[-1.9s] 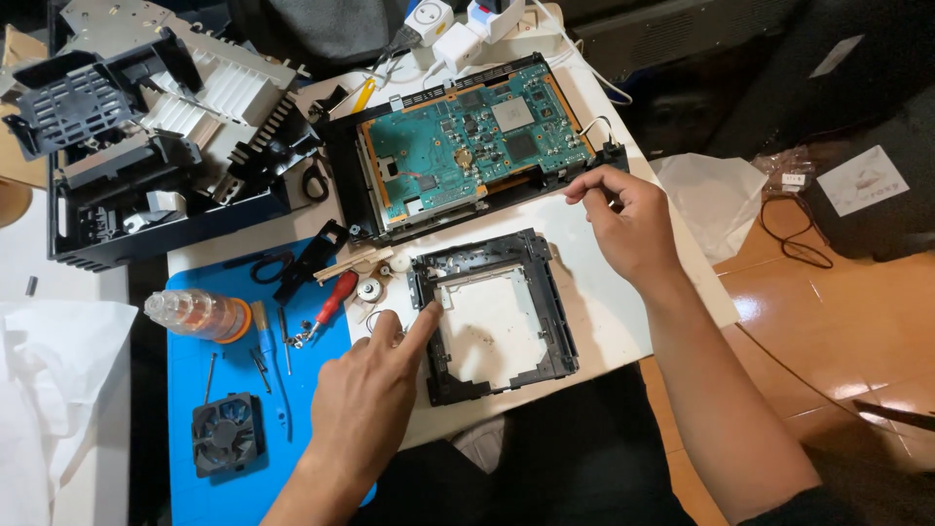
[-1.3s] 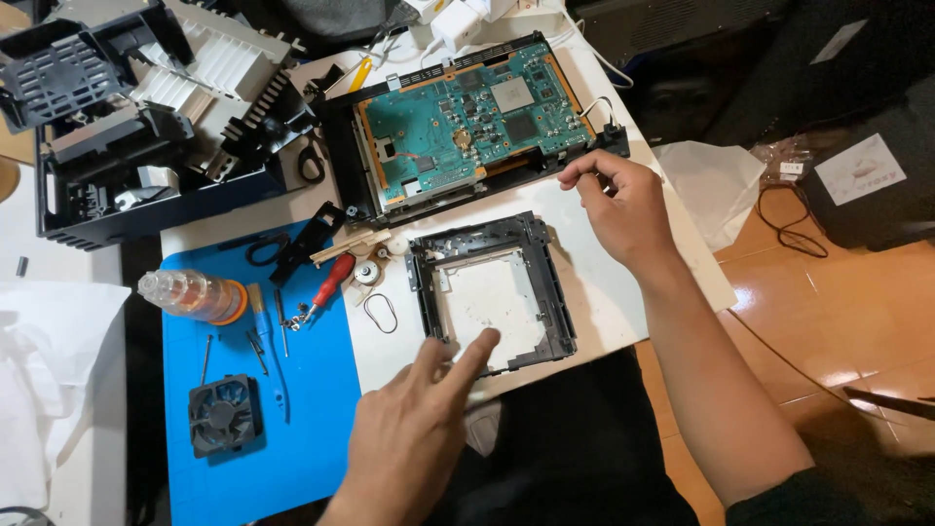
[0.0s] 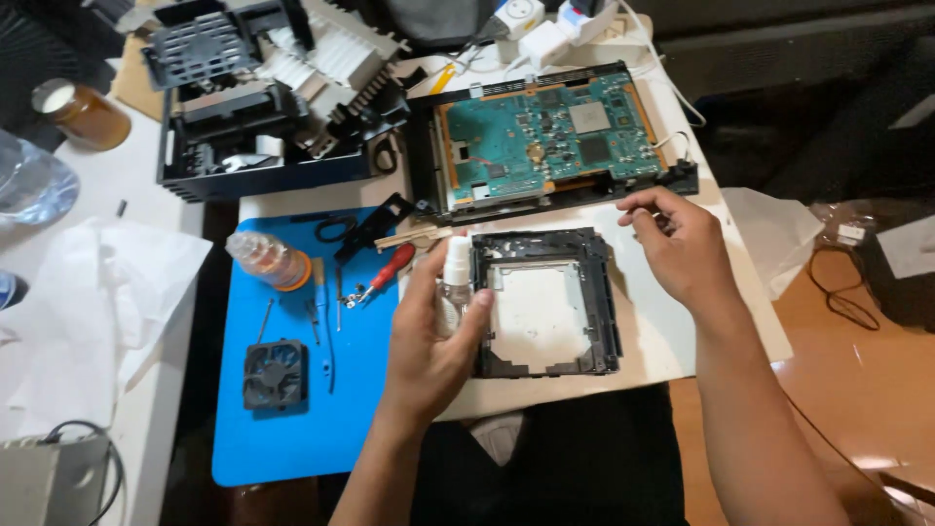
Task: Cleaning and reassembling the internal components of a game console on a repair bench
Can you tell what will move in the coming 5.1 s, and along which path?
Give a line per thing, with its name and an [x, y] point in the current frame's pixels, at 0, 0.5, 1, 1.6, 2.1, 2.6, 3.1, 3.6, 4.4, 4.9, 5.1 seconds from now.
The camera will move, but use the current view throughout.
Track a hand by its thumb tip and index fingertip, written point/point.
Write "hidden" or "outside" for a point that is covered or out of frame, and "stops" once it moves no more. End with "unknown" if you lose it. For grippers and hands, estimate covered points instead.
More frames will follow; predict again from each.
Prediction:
black square disc drive frame: [541, 302] [541, 302] [541, 302] [541, 302] [541, 302] [541, 302] [541, 302] [541, 302] [545, 314] [534, 325] [538, 311]
small clear spray bottle with white nozzle: [454, 286] [180, 320] [118, 209] [206, 291] [227, 289] [239, 296] stops
blue-handled brush: [324, 324] [324, 324] [324, 324] [324, 324] [324, 324] [324, 324] [324, 324] [336, 329] [338, 291] [456, 223] [454, 224]
left hand: [484, 294]/[461, 230] [191, 320]/[131, 298] [117, 212]/[59, 188] [215, 297]/[151, 280] [244, 298]/[199, 274] [262, 310]/[192, 298] [345, 352]/[328, 335] [348, 360]/[331, 341] [333, 291]/[340, 286] [463, 218]/[451, 208] [461, 220]/[452, 215]
right hand: [643, 215]/[622, 209] [608, 228]/[600, 229] [607, 228]/[599, 228] [609, 229]/[600, 230] [608, 232]/[600, 232] [607, 231]/[599, 233] [607, 232]/[601, 234] [609, 231]/[600, 231] [593, 278]/[589, 241] [537, 260]/[527, 242] [537, 248]/[528, 237]

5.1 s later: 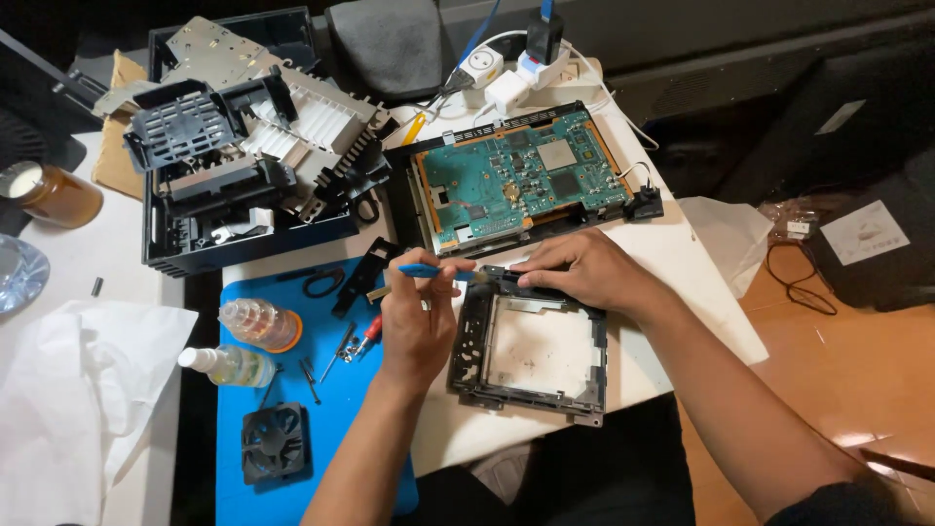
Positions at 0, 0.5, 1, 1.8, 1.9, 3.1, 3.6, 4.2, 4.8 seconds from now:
black square disc drive frame: [530, 346] [546, 357] stops
blue-handled brush: [443, 273] [442, 274] [495, 294] [482, 290] [469, 279] [458, 285] [466, 293] [474, 299] [459, 294]
left hand: [449, 268]/[439, 265] [462, 271]/[437, 251] [496, 300]/[496, 283] [488, 297]/[489, 279] [474, 296]/[477, 274] [473, 291]/[464, 275] [484, 300]/[475, 287] [495, 305]/[485, 298] [476, 290]/[475, 291]
right hand: [522, 285]/[512, 275] [531, 300]/[522, 288] [531, 300]/[521, 288] [531, 299]/[520, 288] [530, 300]/[520, 287] [528, 300]/[517, 287] [529, 299]/[518, 287] [528, 299]/[517, 288] [541, 294]/[518, 289]

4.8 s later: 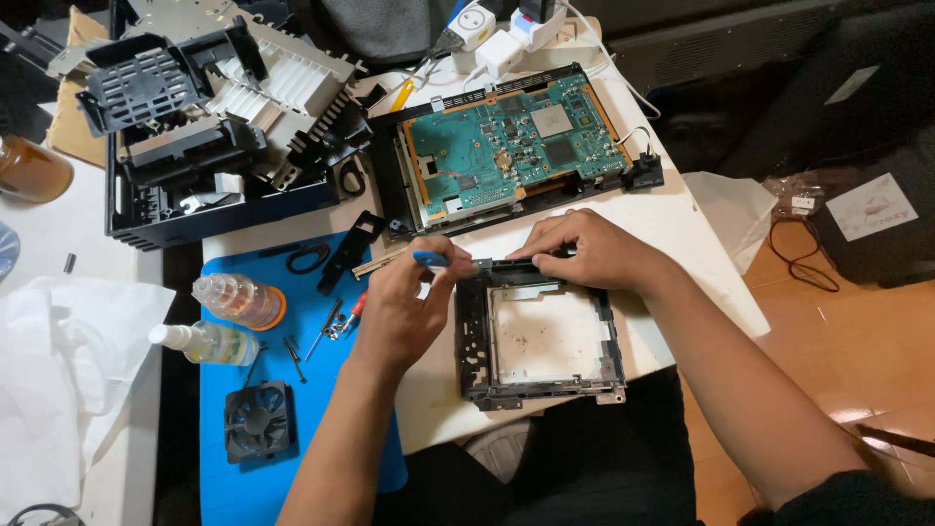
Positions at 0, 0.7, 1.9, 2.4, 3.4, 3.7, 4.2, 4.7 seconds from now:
blue-handled brush: [441, 262] [444, 256] [447, 261] [467, 272] [480, 288] [479, 294] [461, 280] [483, 286]
left hand: [463, 260]/[461, 260] [459, 262]/[450, 256] [467, 277]/[457, 264] [491, 290]/[478, 277] [492, 318]/[475, 310] [503, 321]/[487, 306] [481, 304]/[469, 300] [501, 320]/[476, 332]

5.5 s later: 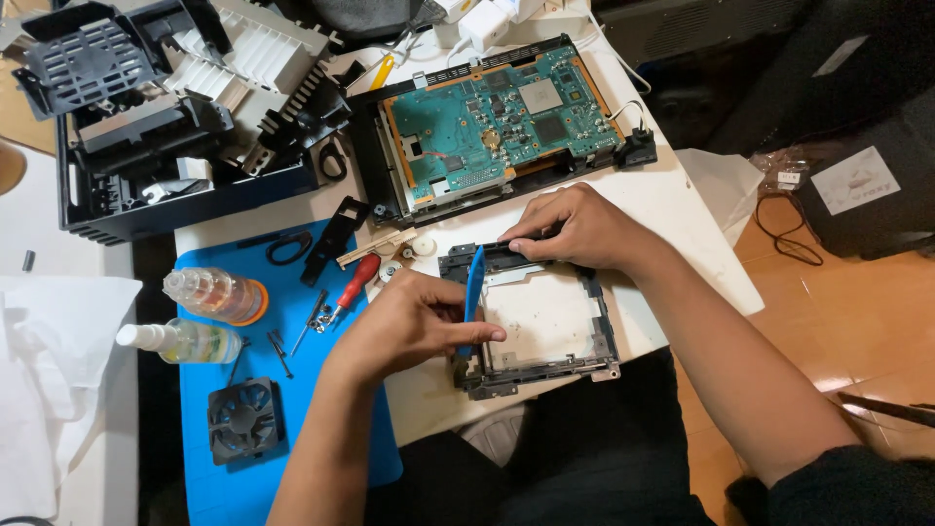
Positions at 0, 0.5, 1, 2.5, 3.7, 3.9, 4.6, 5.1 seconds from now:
blue-handled brush: [473, 297] [456, 289] [422, 256] [398, 241] [426, 245] [435, 250] [431, 255] [441, 269]
left hand: [496, 340]/[471, 342] [498, 329]/[483, 323] [464, 255]/[458, 247] [419, 239]/[419, 242] [446, 247]/[447, 248] [456, 254]/[459, 256] [453, 257]/[461, 255] [465, 272]/[471, 267]

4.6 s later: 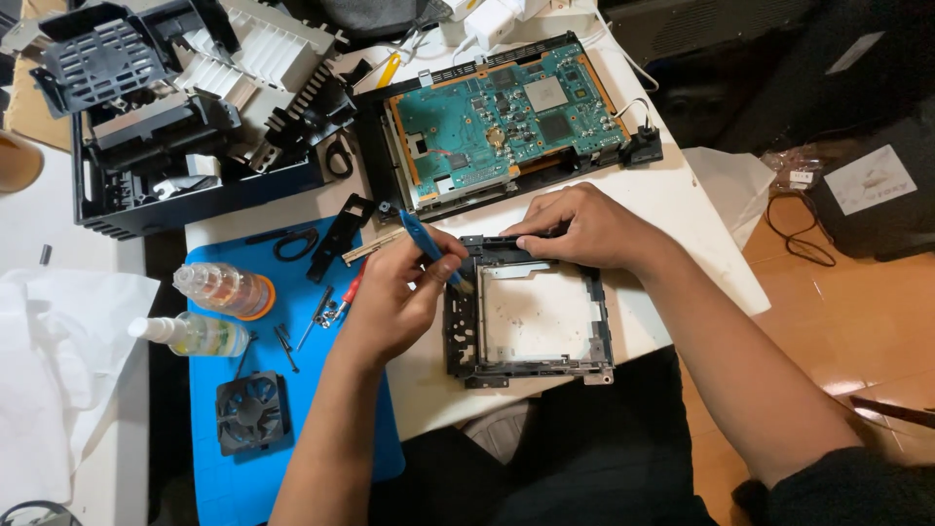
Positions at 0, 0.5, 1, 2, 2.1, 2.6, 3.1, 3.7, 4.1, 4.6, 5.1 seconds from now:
blue-handled brush: [434, 251] [443, 265] [426, 245] [442, 259] [451, 267] [448, 265] [449, 271] [436, 252] [390, 228] [448, 240] [449, 244]
left hand: [456, 253]/[464, 251] [467, 268]/[474, 263] [448, 251]/[441, 238] [465, 269]/[462, 267] [474, 280]/[469, 276] [464, 269]/[462, 265] [467, 286]/[473, 276] [458, 257]/[467, 233] [413, 225]/[401, 193] [466, 250]/[468, 216] [475, 262]/[476, 240]
right hand: [522, 248]/[505, 236] [523, 247]/[506, 233] [535, 240]/[514, 227] [532, 242]/[513, 228] [533, 243]/[514, 230] [530, 246]/[511, 232] [529, 243]/[510, 229] [534, 243]/[519, 229] [569, 269]/[556, 195] [561, 261]/[548, 224] [570, 249]/[555, 211]

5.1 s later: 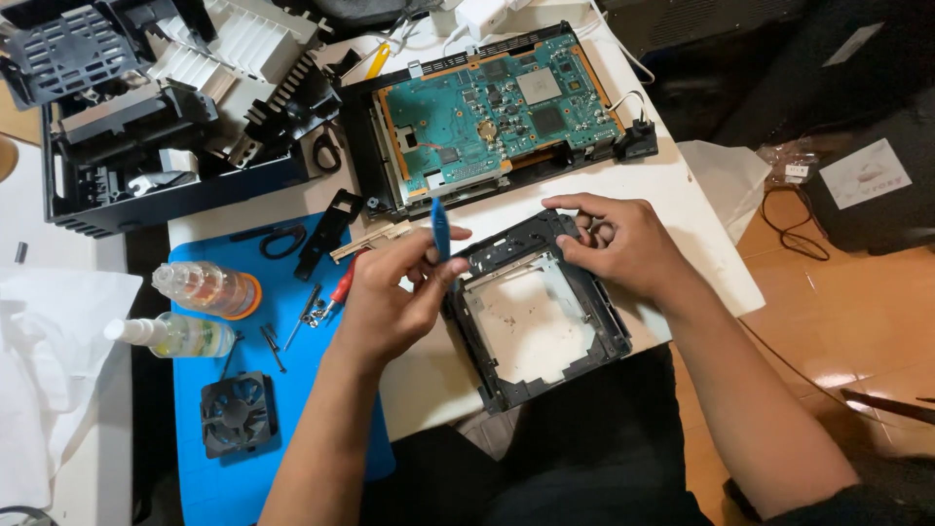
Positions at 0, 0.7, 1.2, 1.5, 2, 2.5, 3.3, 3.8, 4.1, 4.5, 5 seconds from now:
black square disc drive frame: [535, 310] [534, 310] [531, 311] [530, 310] [530, 309] [515, 314] [507, 314] stops
blue-handled brush: [441, 243] [477, 284] [478, 292] [479, 301] [452, 260] [442, 249] [513, 308] [549, 348] [534, 330] [499, 346] [486, 324]
left hand: [467, 262]/[469, 239] [499, 312]/[481, 303] [497, 316]/[487, 308] [503, 333]/[499, 322] [474, 277]/[473, 268] [456, 245]/[468, 235] [526, 313]/[529, 308] [569, 363]/[580, 348] [551, 341]/[562, 327] [528, 351]/[494, 375] [513, 325]/[508, 337]
right hand: [565, 246]/[550, 208] [567, 245]/[551, 209] [565, 248]/[547, 212] [569, 244]/[552, 211] [569, 235]/[550, 211] [569, 255]/[556, 246] [560, 270]/[549, 247] stops

